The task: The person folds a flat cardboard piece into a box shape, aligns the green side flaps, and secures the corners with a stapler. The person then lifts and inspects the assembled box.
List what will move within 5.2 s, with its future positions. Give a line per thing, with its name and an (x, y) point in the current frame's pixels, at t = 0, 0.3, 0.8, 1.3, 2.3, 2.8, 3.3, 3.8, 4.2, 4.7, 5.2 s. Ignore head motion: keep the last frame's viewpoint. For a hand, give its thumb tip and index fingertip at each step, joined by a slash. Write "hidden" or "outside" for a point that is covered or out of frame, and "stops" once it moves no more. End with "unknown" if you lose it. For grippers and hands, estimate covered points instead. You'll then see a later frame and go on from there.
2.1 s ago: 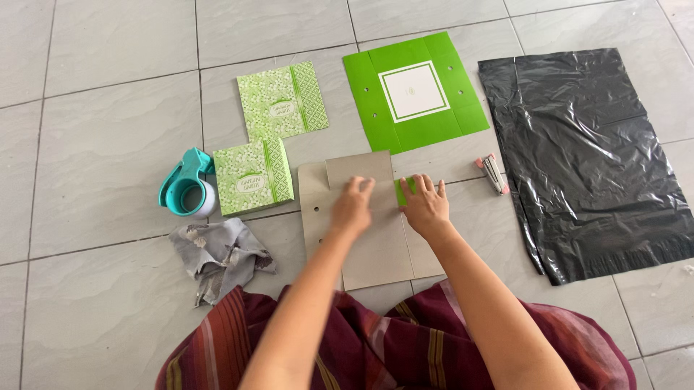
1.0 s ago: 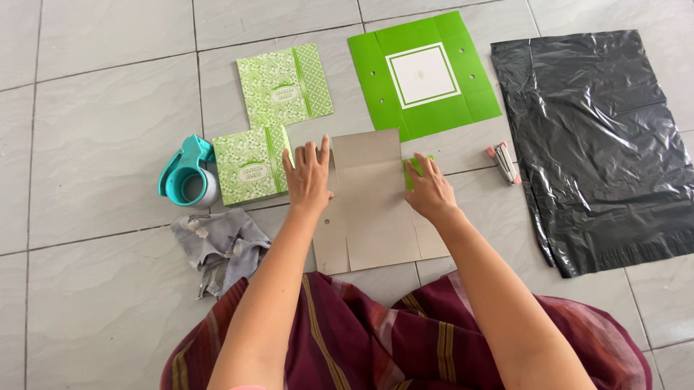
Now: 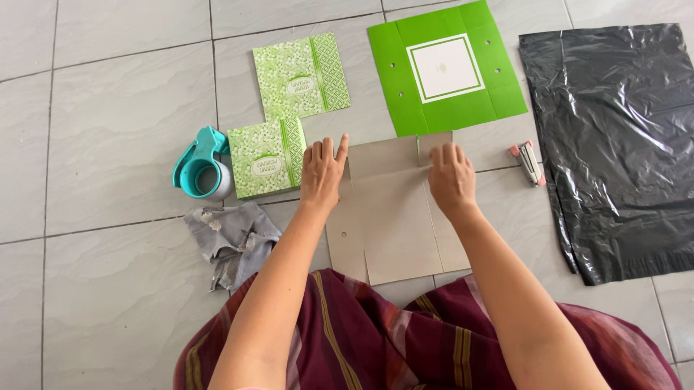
green box blank with gray-brown cardboard inside: (393, 211) (391, 207) (398, 205) (399, 205) (404, 207) stops
left hand: (325, 189)/(343, 134) (332, 189)/(335, 147) (358, 203)/(349, 180) (355, 202)/(342, 174) (350, 201)/(350, 178) (358, 212)/(340, 179) (346, 203)/(343, 192) (351, 230)/(344, 192) (347, 226)/(343, 187) (352, 232)/(343, 188) (363, 219)/(345, 187)
right hand: (429, 167)/(433, 150) (414, 187)/(430, 155) (422, 189)/(441, 157) (423, 189)/(443, 157) (360, 210)/(355, 181) (358, 216)/(363, 178) (358, 218)/(354, 187) (359, 226)/(354, 187) (352, 226)/(350, 184) stops

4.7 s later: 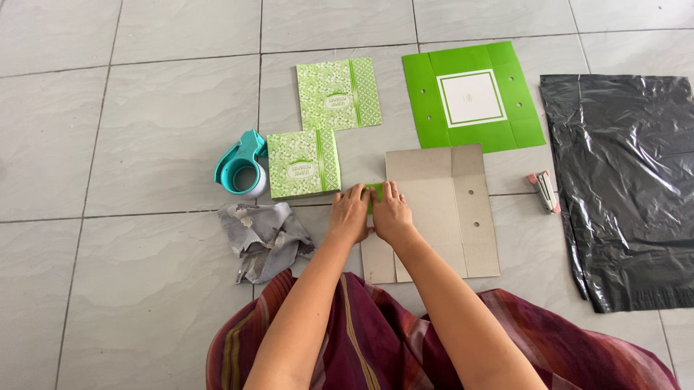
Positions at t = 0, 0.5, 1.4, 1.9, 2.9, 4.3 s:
left hand: (372, 231)/(367, 189) (383, 220)/(368, 189) (395, 213)/(393, 182) (405, 213)/(381, 181) (401, 209)/(377, 177) (389, 203)/(373, 170)
right hand: (374, 226)/(372, 186) (374, 227)/(375, 184) (404, 207)/(412, 180) (454, 200)/(471, 172) (445, 209)/(460, 178) (435, 202)/(464, 171)

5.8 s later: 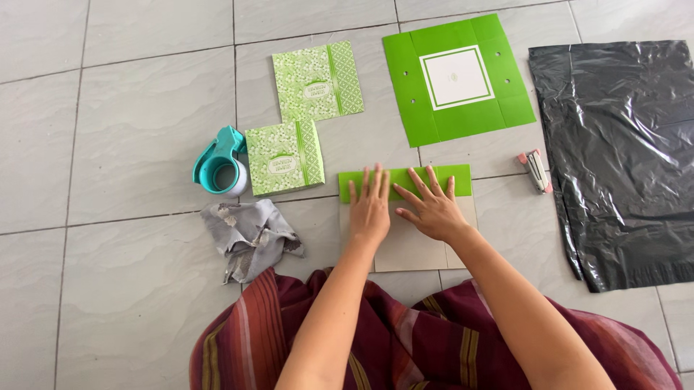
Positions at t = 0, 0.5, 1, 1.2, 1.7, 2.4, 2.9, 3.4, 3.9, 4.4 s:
left hand: (387, 202)/(386, 172) (389, 198)/(379, 166) (390, 203)/(373, 169) (391, 203)/(374, 169) (386, 196)/(391, 165) (387, 202)/(366, 167) (384, 198)/(389, 167) (385, 201)/(349, 164) (386, 203)/(390, 169) (386, 201)/(366, 168)
right hand: (398, 213)/(396, 185) (405, 198)/(414, 166) (429, 186)/(446, 161) (413, 188)/(431, 164) (403, 189)/(403, 164) (410, 191)/(438, 163) (409, 201)/(399, 171) (408, 194)/(454, 160) (408, 193)/(408, 163) (404, 196)/(426, 159)

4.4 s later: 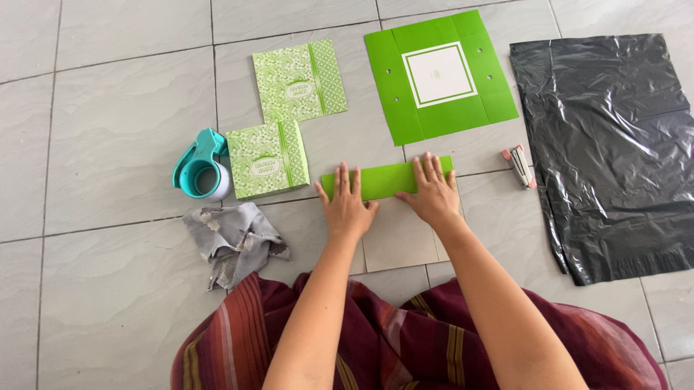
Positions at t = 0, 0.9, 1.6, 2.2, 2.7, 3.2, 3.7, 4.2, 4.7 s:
left hand: (377, 201)/(356, 167) (380, 195)/(376, 165) (375, 207)/(342, 168) (376, 208)/(340, 172) (386, 196)/(383, 168) (374, 208)/(347, 172) (379, 212)/(346, 171) (365, 206)/(346, 176) (349, 166)/(344, 189)
right hand: (394, 195)/(416, 157) (388, 193)/(381, 167) (413, 187)/(442, 154) (416, 186)/(420, 156) (381, 207)/(375, 176) (416, 196)/(403, 167) (436, 185)/(438, 158) (446, 170)/(446, 153) (423, 177)/(443, 155)

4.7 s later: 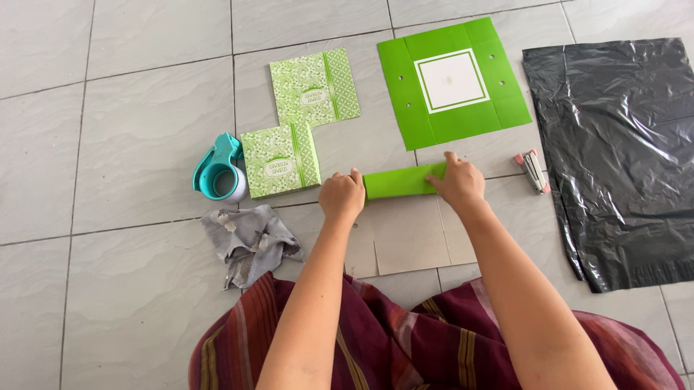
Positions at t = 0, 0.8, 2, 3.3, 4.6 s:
green box blank with gray-brown cardboard inside: (408, 206) (404, 207) (403, 205) (402, 214) (395, 158)
left hand: (356, 167)/(350, 190) (374, 196)/(376, 170) (375, 198)/(369, 173) (377, 176)/(378, 167) (378, 203)/(385, 208)
right hand: (429, 178)/(449, 157) (396, 204)/(387, 177) (420, 177)/(435, 155) (470, 154)/(496, 132) (428, 211)/(436, 178)

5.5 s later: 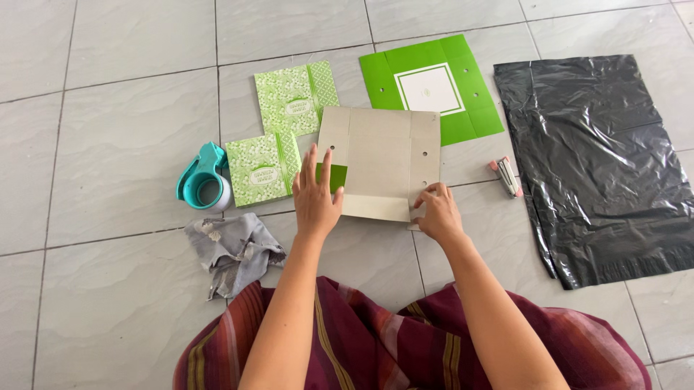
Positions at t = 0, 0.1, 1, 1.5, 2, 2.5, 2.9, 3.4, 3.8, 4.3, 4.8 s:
green box blank with gray-brown cardboard inside: (378, 165) (378, 165) (373, 200) (380, 206) (380, 208) (382, 201) (378, 206) (385, 209) (378, 202) (392, 200) (389, 194)
left hand: (342, 190)/(328, 151) (341, 207)/(329, 159) (373, 244)/(347, 248) (362, 240)/(355, 188) (360, 205)/(353, 146) (353, 188)/(356, 146) (359, 202)/(336, 149) (364, 206)/(340, 162) (345, 148)/(342, 130) (348, 147)/(346, 143) (347, 142)/(344, 141)
right hand: (418, 225)/(418, 209) (416, 224)/(418, 197) (436, 230)/(420, 208) (396, 199)/(394, 158) (389, 181)/(364, 133) (394, 177)/(377, 143) (394, 197)/(382, 154) (365, 176)/(364, 137) (360, 147)/(361, 140) (357, 149)/(358, 147) (376, 162)/(366, 136)

